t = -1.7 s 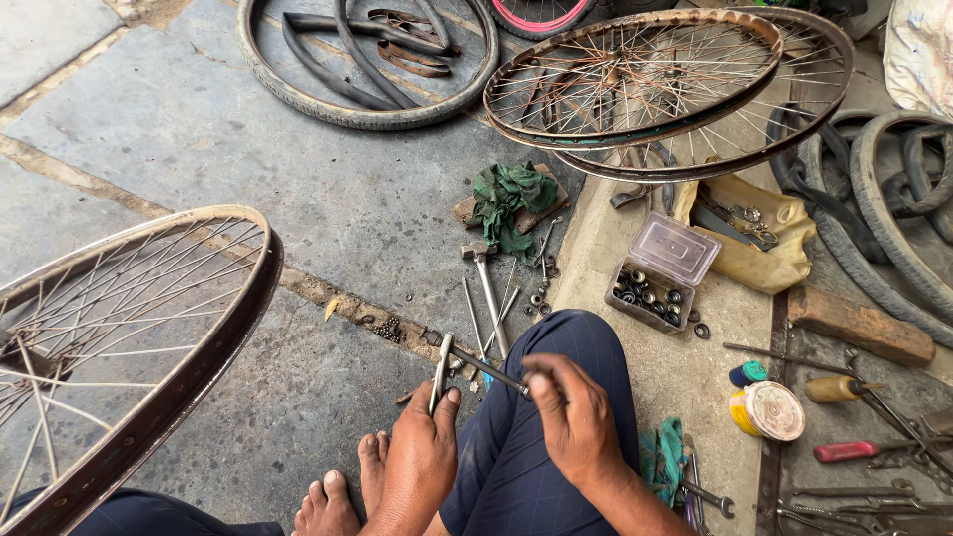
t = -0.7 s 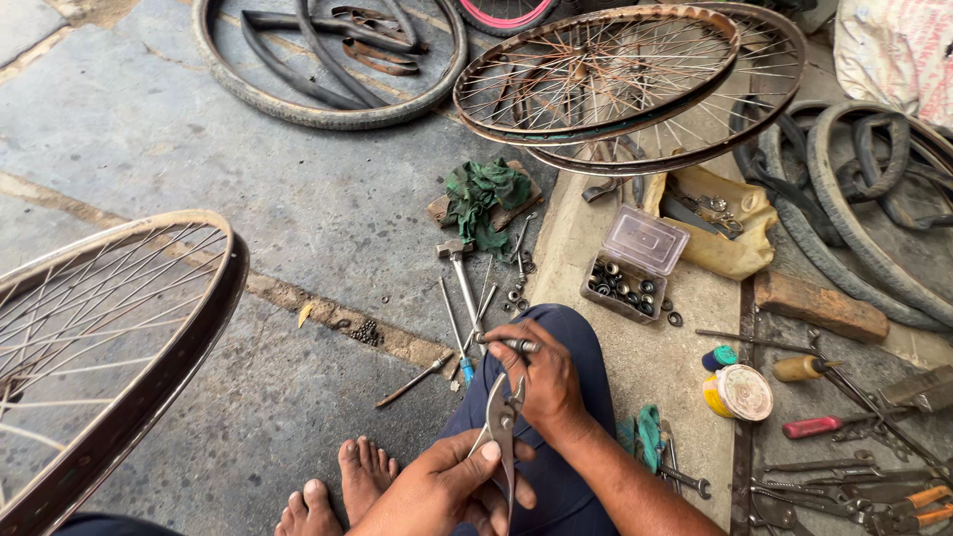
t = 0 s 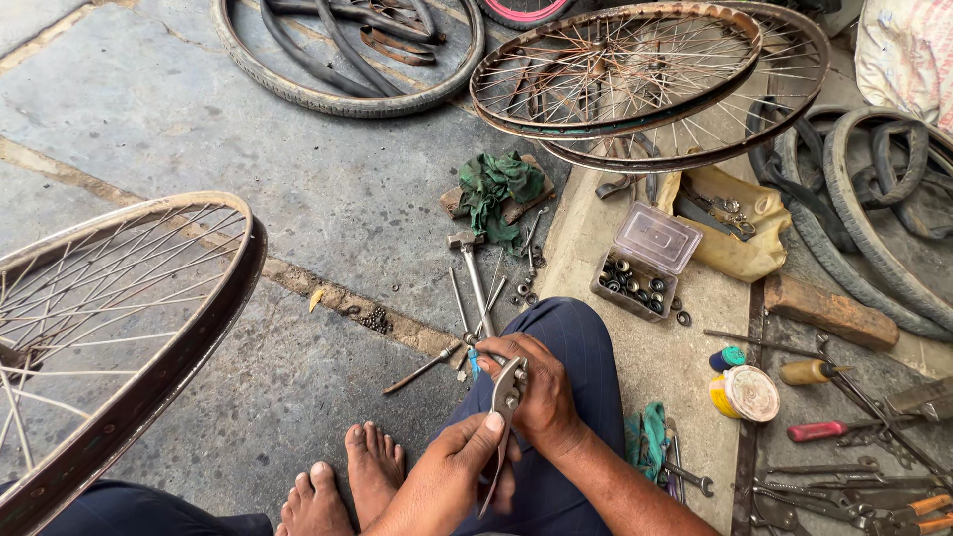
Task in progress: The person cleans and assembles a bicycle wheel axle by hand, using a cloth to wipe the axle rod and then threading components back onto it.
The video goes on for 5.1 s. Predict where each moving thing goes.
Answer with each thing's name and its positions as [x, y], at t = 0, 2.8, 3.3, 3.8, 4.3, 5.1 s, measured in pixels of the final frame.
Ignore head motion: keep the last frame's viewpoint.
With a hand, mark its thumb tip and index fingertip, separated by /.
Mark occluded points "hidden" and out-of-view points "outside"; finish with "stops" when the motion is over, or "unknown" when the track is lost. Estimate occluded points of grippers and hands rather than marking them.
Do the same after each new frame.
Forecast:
steel axle rod: [499, 360] hidden hidden [489, 407] [541, 386] [452, 343]
metal slip-joint pliers: [503, 414] hidden hidden [487, 475] [571, 491] [464, 423]
axle nut: hidden hidden hidden outside [687, 515] hidden
right hand: [483, 360]/[485, 348] outside outside outside [675, 533]/[676, 503] outside

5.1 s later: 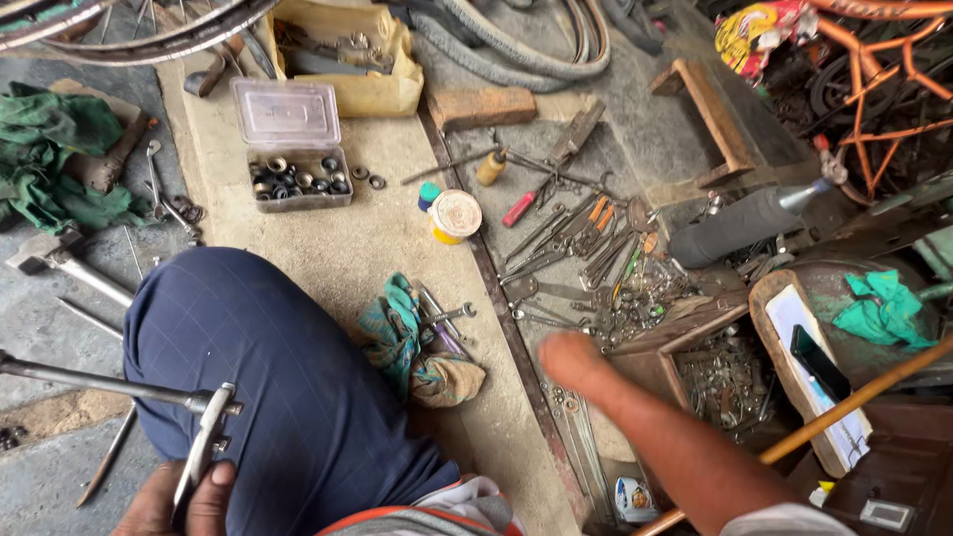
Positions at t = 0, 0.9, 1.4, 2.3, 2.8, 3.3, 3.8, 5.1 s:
steel axle rod: [104, 383] [64, 400] [23, 435] [25, 432] [35, 432] [42, 424] [47, 422] [91, 412]
metal slip-joint pliers: [203, 444] [209, 449] [185, 459] [179, 454] [182, 457] [192, 459] [197, 456] [212, 449]
axle nut: hidden [300, 390] [185, 421] [198, 415] [198, 417] [236, 400] [193, 428] [219, 421]
left hand: [216, 460]/[201, 463] [218, 478]/[209, 485] [196, 494]/[188, 502] [191, 495]/[188, 506] [188, 501]/[184, 496] [195, 500]/[180, 512] [200, 497]/[186, 515] [218, 495]/[206, 494]
right hand: [549, 354]/[551, 357] [310, 402]/[302, 372] [204, 436]/[187, 407] [212, 428]/[204, 402] [207, 429]/[198, 403] [230, 374]/[241, 415] [198, 428]/[188, 372] [219, 392]/[202, 355]

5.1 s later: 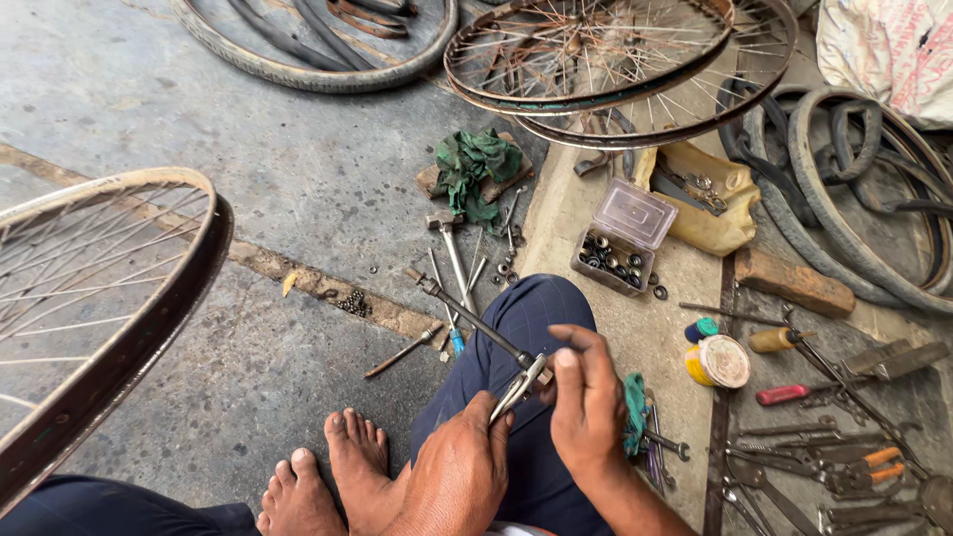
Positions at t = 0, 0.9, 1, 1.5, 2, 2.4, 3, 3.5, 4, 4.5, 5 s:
steel axle rod: [476, 322] [466, 321] [462, 321] [468, 325] [400, 315] [402, 300] [328, 298] [386, 313] [442, 336] [439, 338] [523, 329]
metal slip-joint pliers: [515, 390] [505, 390] [488, 390] [480, 388] [402, 363] [422, 350] [363, 354] [382, 378] [421, 409] [440, 399] [530, 392]
axle nut: [545, 377] [516, 373] [514, 372] [502, 371] [421, 341] [437, 316] [373, 301] [391, 343] [433, 402] [451, 401] [552, 386]
small open-end wrench: [667, 444] [667, 444] [667, 444] [667, 444] [667, 444] [667, 444] [667, 444] [667, 444] [682, 419] [679, 403] [674, 373]
teal patterned cloth: [634, 414] [634, 414] [634, 414] [634, 414] [634, 414] [667, 437] [665, 477] [626, 512] outside stops
left hand: [506, 422]/[492, 415] [492, 418]/[480, 408] [479, 418]/[470, 403] [490, 409]/[479, 423] [415, 394]/[413, 374] [448, 379]/[442, 388] [333, 355]/[395, 366] [361, 379]/[410, 397] [421, 382]/[419, 399] [454, 365]/[447, 382] [513, 395]/[496, 419]
right hand: [562, 359]/[558, 330] [549, 364]/[553, 339] [536, 358]/[530, 335] [678, 449]/[677, 426] [663, 447]/[669, 426] [609, 490]/[616, 440] [564, 444]/[572, 412] [596, 522]/[606, 509] [674, 443]/[676, 426] [654, 438]/[658, 425] [645, 392]/[635, 373]

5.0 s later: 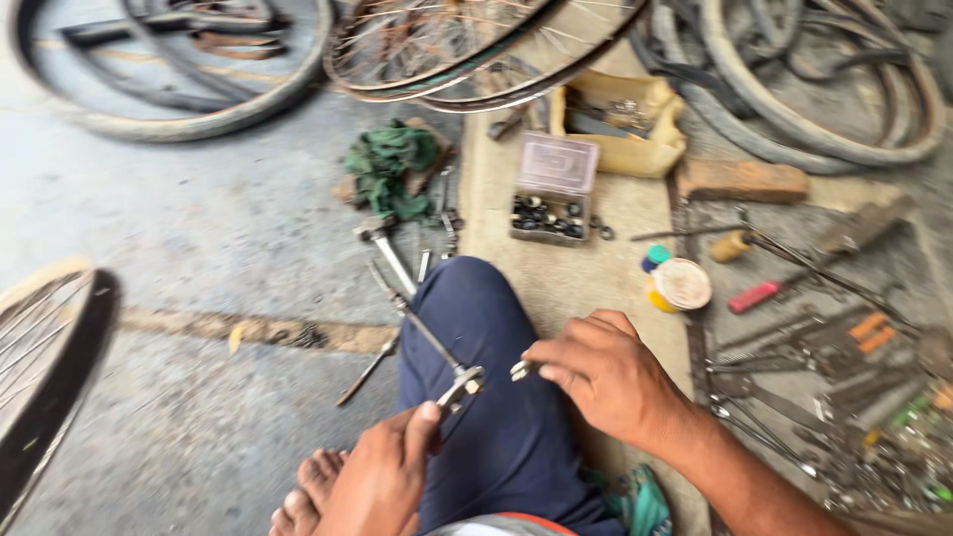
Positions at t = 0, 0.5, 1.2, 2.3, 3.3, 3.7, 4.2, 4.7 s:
steel axle rod: [430, 337] [400, 341] [391, 344] [496, 348] [498, 334] [411, 309] hidden hidden
metal slip-joint pliers: [453, 398] [423, 407] [422, 397] [500, 422] [482, 392] [417, 365] hidden hidden
axle nut: [474, 384] [447, 384] [443, 381] [533, 416] [508, 393] [431, 338] hidden hidden
small open-end wrench: [527, 368] [419, 400] [399, 409] [537, 418] [497, 382] [531, 380] [615, 379] [654, 390]
teal patterned cloth: [637, 503] [637, 503] [637, 503] [637, 503] [637, 503] [637, 503] [637, 503] [614, 493]
left hand: [430, 410]/[429, 434] [398, 412]/[408, 465] [397, 411]/[401, 437] [503, 450]/[480, 458] [480, 402]/[472, 431] [406, 392]/[431, 421] unknown
right hand: [550, 371]/[535, 354] [466, 380]/[460, 368] [470, 382]/[442, 372] [556, 420]/[585, 401] [508, 398]/[505, 397] [538, 408]/[536, 401] [606, 410]/[607, 387] outside/[605, 516]

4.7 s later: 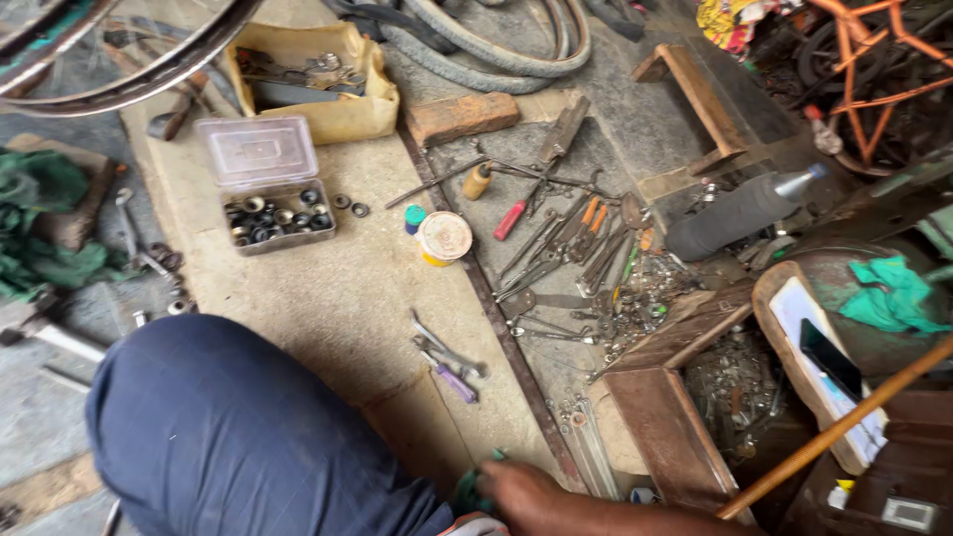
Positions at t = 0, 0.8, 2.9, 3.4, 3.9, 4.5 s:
steel axle rod: hidden outside hidden [129, 472] [76, 520] outside
metal slip-joint pliers: hidden outside hidden [182, 430] [123, 504] outside
axle nut: hidden outside hidden [138, 412] hidden hidden
right hand: [498, 511]/[484, 494] [402, 408]/[390, 391] unknown

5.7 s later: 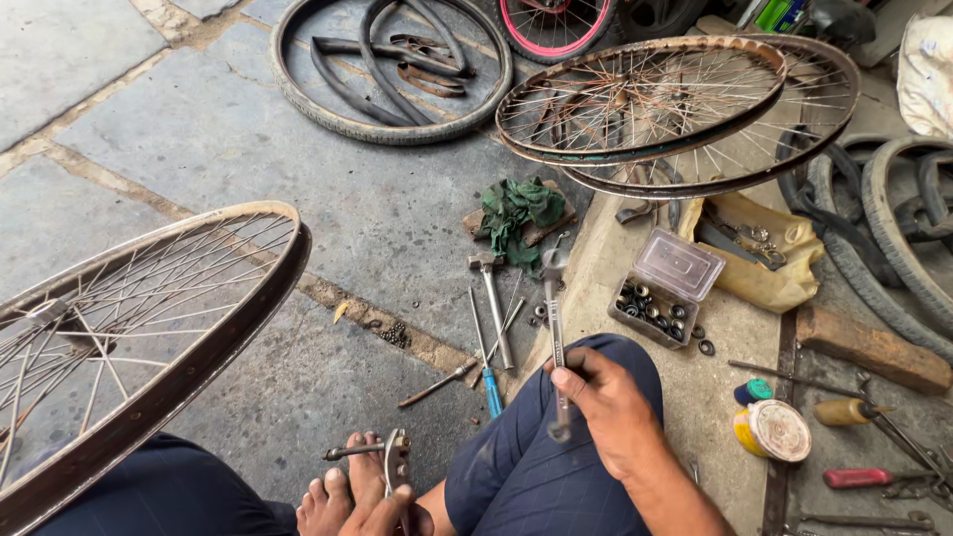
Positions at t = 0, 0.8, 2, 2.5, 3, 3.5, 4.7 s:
steel axle rod: [362, 450] [405, 426] [402, 412] [399, 340] [552, 356] [553, 353] [588, 434]
metal slip-joint pliers: [396, 473] [411, 468] [413, 465] [452, 420] [488, 356] [495, 365] [517, 447]
axle nut: [404, 444] [427, 438] [426, 438] [479, 407] [484, 333] hidden [527, 461]
small open-end wrench: hidden hidden hidden [713, 503] [713, 503] [706, 459] [659, 420]
long ring spanner: [557, 345] [511, 414] [506, 445] [732, 439] outside stops
left hand: [390, 453]/[391, 464] [423, 490]/[432, 513] [427, 480]/[381, 444] [438, 438]/[424, 417] [506, 383]/[492, 368] [511, 369]/[500, 365] [570, 455]/[538, 446]
right hand: [559, 372]/[550, 367] [485, 439]/[466, 408] [454, 455]/[490, 448] [720, 451]/[729, 466] outside [697, 485]/[709, 482] [657, 441]/[645, 434]

